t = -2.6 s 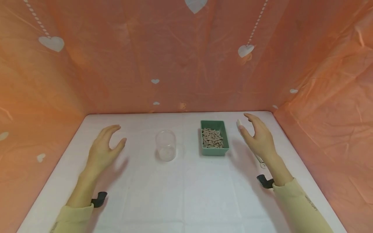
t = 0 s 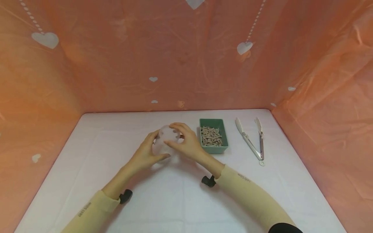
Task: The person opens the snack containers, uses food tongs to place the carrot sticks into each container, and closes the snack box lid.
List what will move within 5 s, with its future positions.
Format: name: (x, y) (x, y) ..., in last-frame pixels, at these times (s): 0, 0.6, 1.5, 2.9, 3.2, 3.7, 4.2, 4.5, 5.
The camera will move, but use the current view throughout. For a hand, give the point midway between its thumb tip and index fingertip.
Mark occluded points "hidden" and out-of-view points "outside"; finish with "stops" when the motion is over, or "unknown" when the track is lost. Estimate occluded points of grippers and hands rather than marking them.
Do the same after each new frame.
clear round lid: (169, 134) (174, 133) (174, 138) (176, 142) stops
right hand: (165, 134) (170, 133) (171, 140) (172, 143) (173, 140) (173, 142) (174, 140) (174, 139) (175, 143)

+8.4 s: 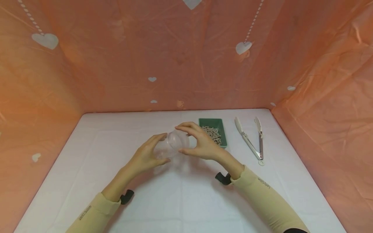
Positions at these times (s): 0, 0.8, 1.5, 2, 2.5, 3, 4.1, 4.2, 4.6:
clear plastic jar: (165, 146) (150, 135) (127, 125) (136, 131) (148, 140) (153, 146) stops
clear round lid: (179, 139) (177, 127) (169, 126) (167, 133) (167, 135) stops
left hand: (166, 148) (149, 136) (126, 130) (135, 134) (145, 142) (149, 148) (151, 150) (151, 149) (148, 144)
right hand: (175, 139) (173, 127) (162, 126) (161, 131) (162, 134) (163, 136) (163, 132) (163, 130) (167, 121)

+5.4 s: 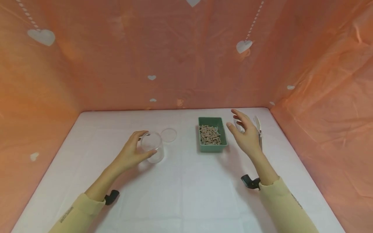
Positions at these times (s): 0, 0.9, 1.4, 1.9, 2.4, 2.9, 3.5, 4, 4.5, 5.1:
white-tipped metal food tongs: (254, 135) (254, 135) (252, 137) (252, 137) (253, 137) (254, 137) (256, 136) (258, 134) (260, 126) (244, 124)
right hand: (228, 116) (256, 134) (255, 139) (253, 141) (253, 142) (256, 140) (258, 139) (259, 137) (260, 132) (251, 128)

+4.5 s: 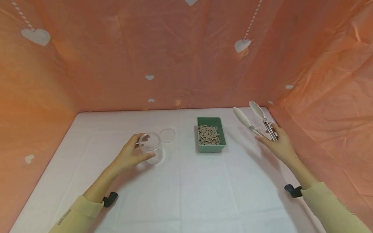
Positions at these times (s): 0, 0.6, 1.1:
white-tipped metal food tongs: (259, 126) (243, 124) (234, 128)
right hand: (259, 131) (250, 127) (239, 130)

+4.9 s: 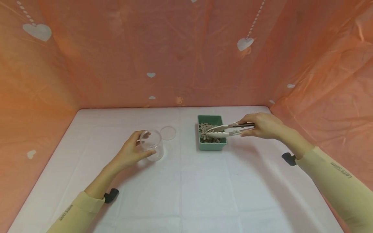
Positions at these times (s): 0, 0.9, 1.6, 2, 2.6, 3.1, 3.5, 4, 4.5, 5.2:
white-tipped metal food tongs: (231, 129) (234, 125) (226, 121) (210, 119) (183, 120) (171, 125) (168, 127) (164, 127) (162, 129) (171, 119)
bunch of sunflower seeds: (215, 131) (216, 126) (205, 121) (189, 120) (161, 124) (152, 131) (152, 134) (151, 135) (152, 141) (153, 151)
right hand: (237, 132) (242, 128) (235, 123) (220, 120) (193, 120) (181, 124) (176, 125) (172, 126) (167, 127) (180, 118)

